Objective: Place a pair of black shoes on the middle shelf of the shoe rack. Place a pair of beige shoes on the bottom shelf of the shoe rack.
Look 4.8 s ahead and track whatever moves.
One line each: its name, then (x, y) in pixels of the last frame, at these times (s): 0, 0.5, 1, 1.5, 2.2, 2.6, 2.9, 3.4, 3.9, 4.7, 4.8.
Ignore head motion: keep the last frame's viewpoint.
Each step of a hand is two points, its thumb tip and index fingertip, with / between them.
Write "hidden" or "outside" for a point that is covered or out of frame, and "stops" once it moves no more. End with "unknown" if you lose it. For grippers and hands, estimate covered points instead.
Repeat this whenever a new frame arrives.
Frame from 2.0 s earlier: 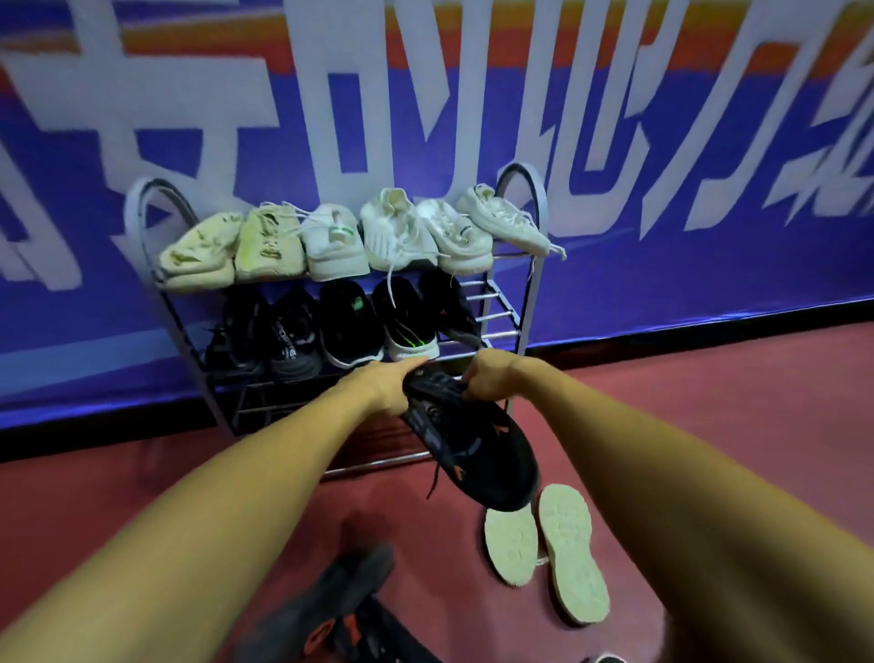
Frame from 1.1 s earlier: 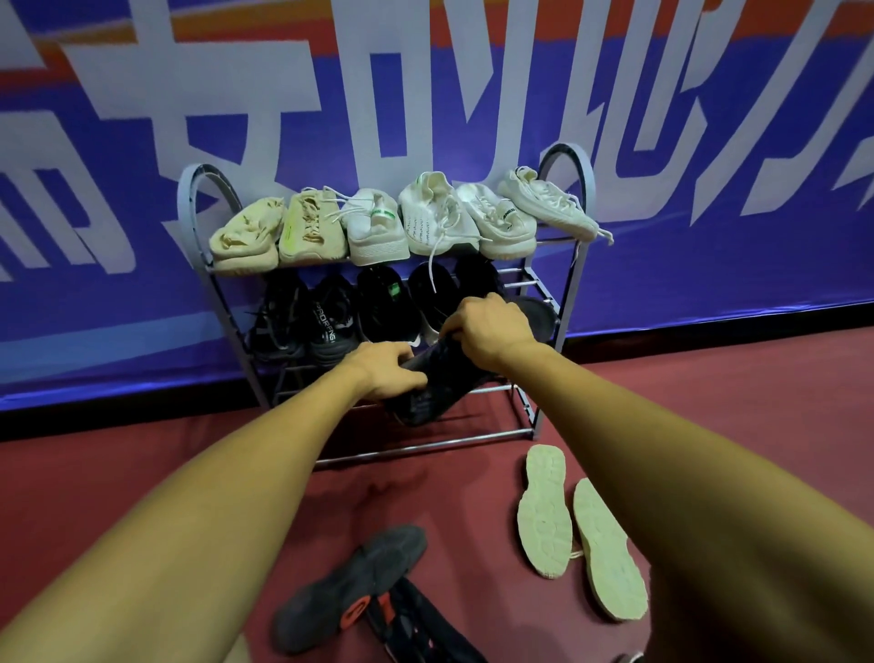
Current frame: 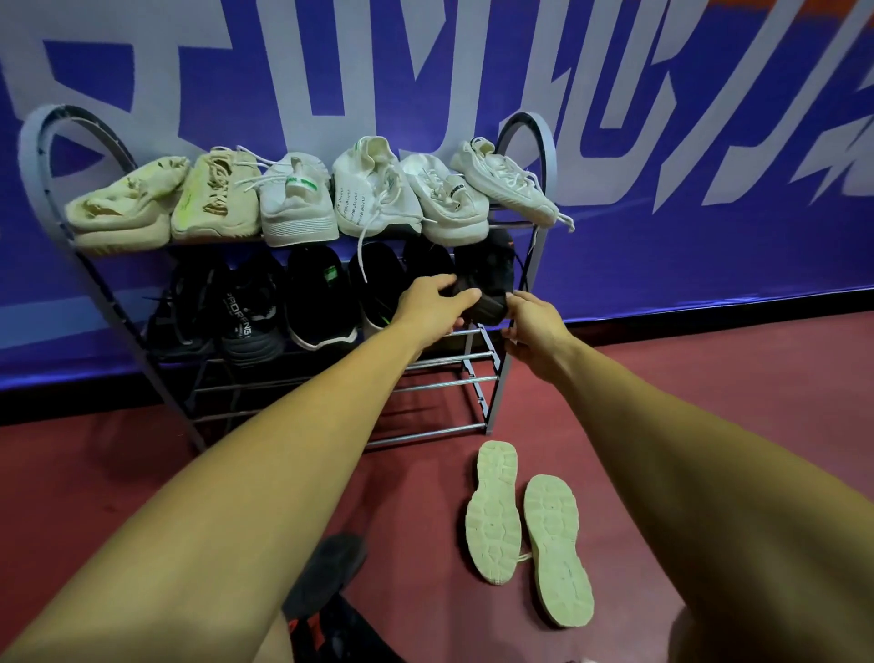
black sneaker: (485, 273) (485, 272) (495, 285) (490, 294) stops
beige sneaker: (493, 513) (493, 513) (493, 513) (493, 513) (493, 513) (495, 506) (494, 505) (454, 468) (337, 446) (261, 436) (251, 427)
left hand: (478, 288)/(458, 276) (481, 291)/(460, 271) (476, 321)/(474, 285) (449, 356)/(460, 327) (474, 496)/(477, 482) (469, 524)/(475, 503) (467, 520)/(472, 499) (431, 473)/(440, 456) (318, 441)/(312, 442) (249, 490)/(256, 455) (242, 478)/(247, 437)
right hand: (506, 299)/(494, 299) (504, 278)/(491, 290) (504, 316)/(502, 313) (501, 341)/(500, 335) (511, 485)/(515, 488) (499, 517)/(516, 506) (504, 524)/(508, 519) (477, 458)/(476, 467) (363, 434)/(363, 429) (280, 387)/(289, 412) (274, 382)/(284, 396)

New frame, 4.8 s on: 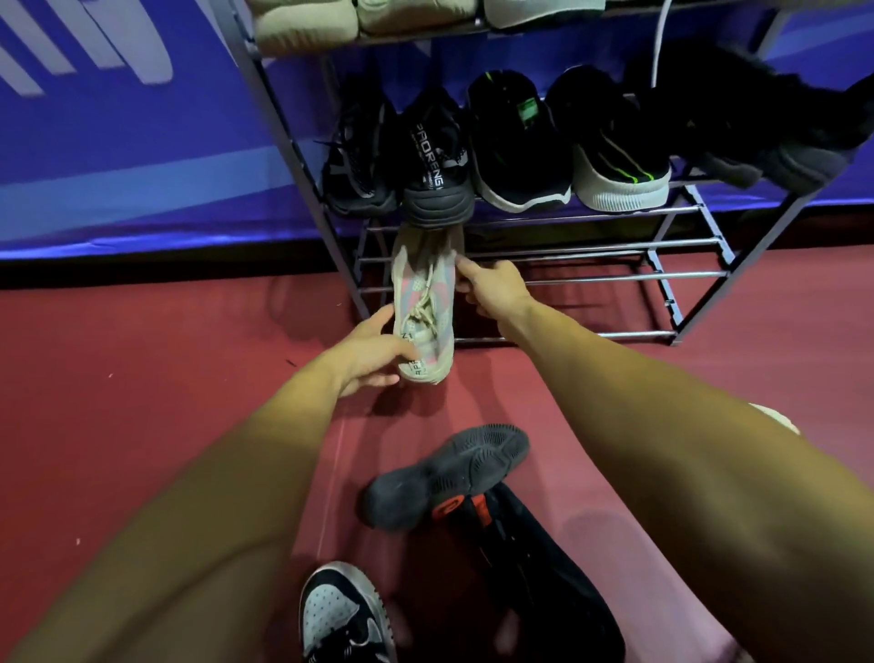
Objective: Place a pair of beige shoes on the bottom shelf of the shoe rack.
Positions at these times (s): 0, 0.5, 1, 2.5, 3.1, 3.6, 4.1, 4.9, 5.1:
beige sneaker: (425, 303) (409, 270) (392, 260) hidden (393, 258) stops
beige sneaker: (774, 417) (774, 417) (774, 417) (825, 491) (743, 440) (600, 380) (498, 351) (464, 306) (459, 295)
left hand: (421, 357)/(421, 314) (400, 284)/(390, 275) (390, 270)/(384, 273) (746, 492)/(760, 495) (669, 443)/(672, 411) (571, 403)/(565, 376) (469, 382)/(478, 341) (448, 334)/(442, 295) (444, 325)/(431, 290)
right hand: (451, 254)/(459, 272) (420, 313)/(442, 269) (401, 295)/(410, 267) (792, 511)/(796, 516) (714, 462)/(728, 454) (592, 314)/(588, 364) (532, 325)/(538, 363) (498, 305)/(494, 304) (495, 308)/(490, 303)

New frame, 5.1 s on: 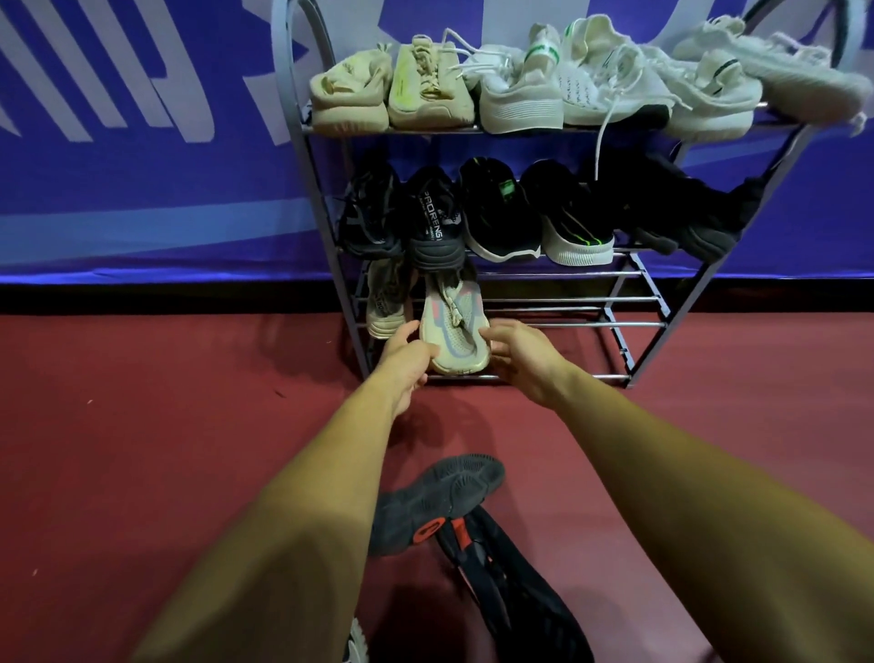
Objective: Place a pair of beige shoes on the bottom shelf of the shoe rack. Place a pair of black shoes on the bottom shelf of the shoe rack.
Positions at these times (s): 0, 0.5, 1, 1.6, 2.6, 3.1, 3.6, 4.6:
beige sneaker: (453, 321) (452, 305) (445, 301) stops
black shoe with red tabs: (432, 503) (432, 503) (432, 503) (432, 503) (457, 459) (510, 406) (518, 364) (502, 306)
left hand: (436, 351)/(425, 323) (450, 338)/(432, 311) (453, 332)/(423, 318) (458, 427)/(450, 411) (464, 484)/(442, 434) (525, 399)/(496, 386) (520, 338)/(513, 342) (495, 321)/(473, 313)
right hand: (480, 337)/(476, 333) (457, 342)/(471, 312) (451, 324)/(470, 319) (478, 409)/(483, 403) (486, 445)/(482, 419) (529, 376)/(522, 391) (535, 397)/(537, 398) (518, 339)/(520, 315)

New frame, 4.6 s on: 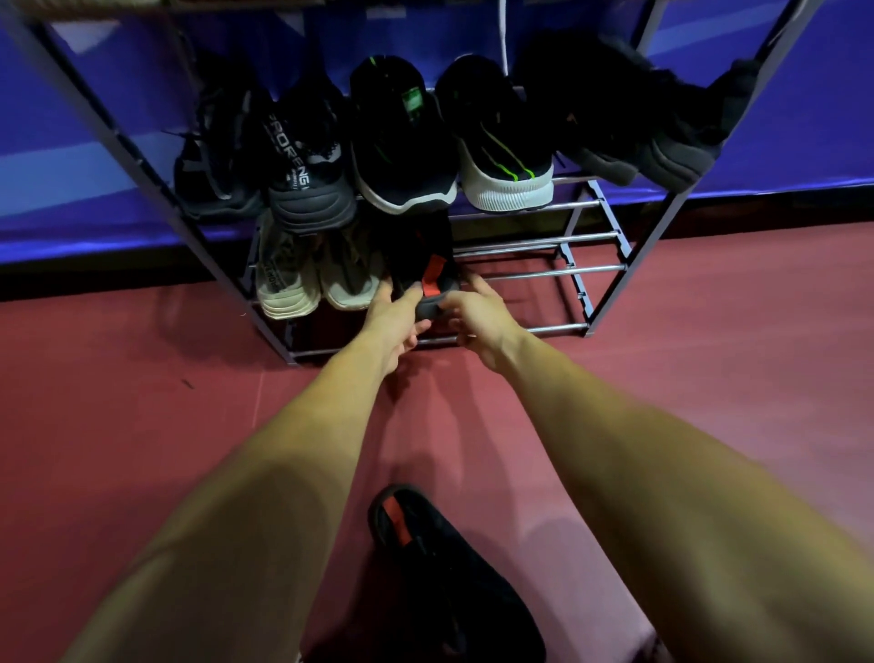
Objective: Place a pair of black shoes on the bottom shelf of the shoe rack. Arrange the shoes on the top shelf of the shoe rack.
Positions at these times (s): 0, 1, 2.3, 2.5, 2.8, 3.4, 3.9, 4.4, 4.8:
black shoe with red tabs: (457, 577) (457, 577) (488, 517) (505, 461) (519, 389) (504, 289) (506, 276) (498, 260) (493, 265)
left hand: (418, 285)/(395, 274) (411, 463)/(411, 439) (440, 483)/(440, 424) (466, 432)/(435, 370) (497, 406)/(495, 391) (470, 308)/(460, 274) (496, 305)/(469, 268) (494, 294)/(477, 266) (467, 292)/(472, 292)
right hand: (446, 306)/(450, 273) (466, 450)/(467, 446) (482, 482)/(494, 476) (505, 422)/(521, 424) (540, 351)/(553, 361) (524, 310)/(528, 306) (528, 318)/(532, 286) (507, 279)/(514, 283) (510, 289)/(514, 273)

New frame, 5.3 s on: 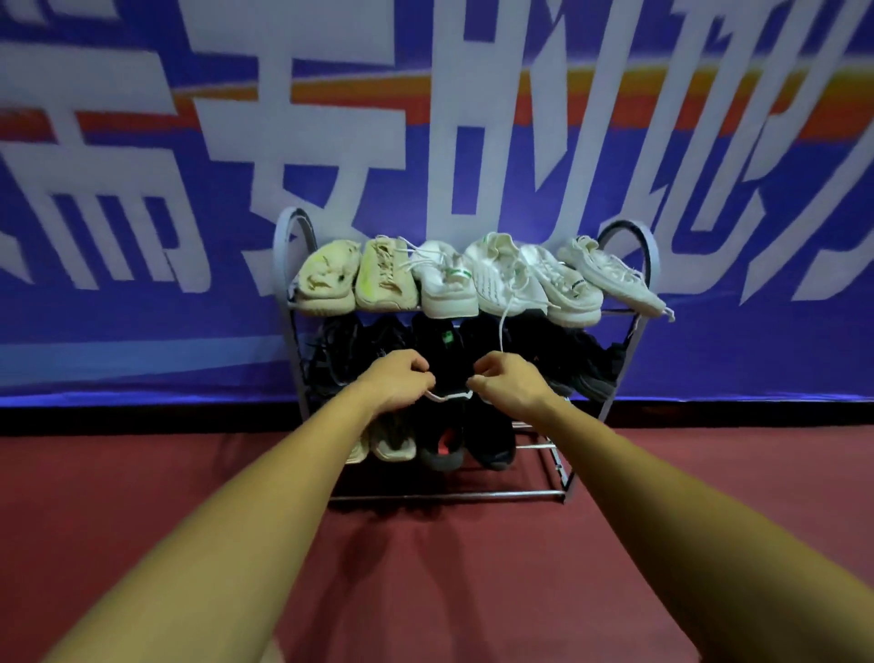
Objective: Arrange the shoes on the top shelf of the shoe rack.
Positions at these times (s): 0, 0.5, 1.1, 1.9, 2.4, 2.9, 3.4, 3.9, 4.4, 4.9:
pale yellow knit sneaker: (328, 278) (328, 278) (332, 260) (411, 292) (399, 276) (375, 259) (326, 255) (321, 270) (332, 269) (332, 269)
left hand: (441, 380)/(435, 373) (365, 320)/(343, 294) (332, 268)/(311, 256) (317, 273)/(339, 282) (403, 273)/(390, 283) (359, 270)/(356, 267) (318, 291)/(303, 273) (340, 297)/(314, 292) (414, 314)/(393, 288) (419, 324)/(397, 278)
right hand: (470, 381)/(471, 374) (417, 326)/(423, 311) (427, 327)/(425, 311) (509, 269)/(499, 291) (452, 296)/(446, 288) (396, 285)/(403, 275) (341, 300)/(345, 289) (367, 317)/(361, 296) (457, 310)/(452, 269) (451, 280)/(468, 283)

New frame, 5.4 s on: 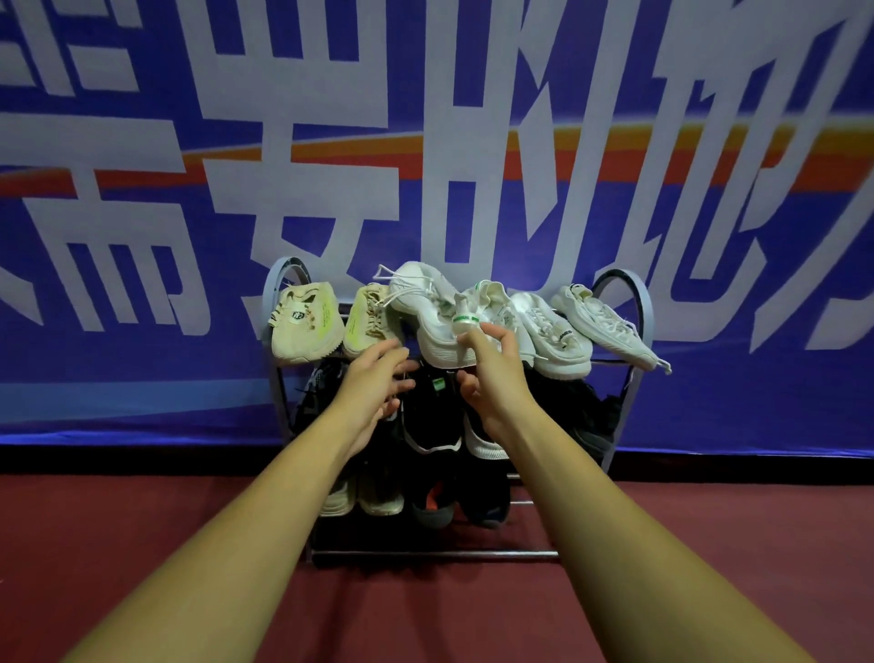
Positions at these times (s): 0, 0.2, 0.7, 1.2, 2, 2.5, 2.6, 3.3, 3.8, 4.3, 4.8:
white sneaker with green heel tab: (437, 314) (429, 319) (409, 324) (459, 335) (441, 312) (427, 312) (433, 314) (435, 319) (436, 315) (448, 319) (451, 320)
left hand: (404, 349)/(403, 339) (396, 320)/(405, 328) (399, 341)/(388, 339) (369, 330)/(377, 341) (426, 368)/(419, 339) (422, 344)/(399, 332) (437, 348)/(408, 327) (427, 351)/(409, 329) (441, 348)/(417, 330) (444, 352)/(422, 330) (448, 355)/(419, 329)
right hand: (458, 340)/(472, 328) (475, 341)/(473, 336) (479, 325)/(464, 341) (507, 333)/(509, 345) (435, 349)/(455, 337) (442, 354)/(447, 352) (449, 360)/(445, 362) (499, 361)/(496, 354) (479, 366)/(482, 362) (496, 356)/(496, 349) (490, 351)/(485, 358)

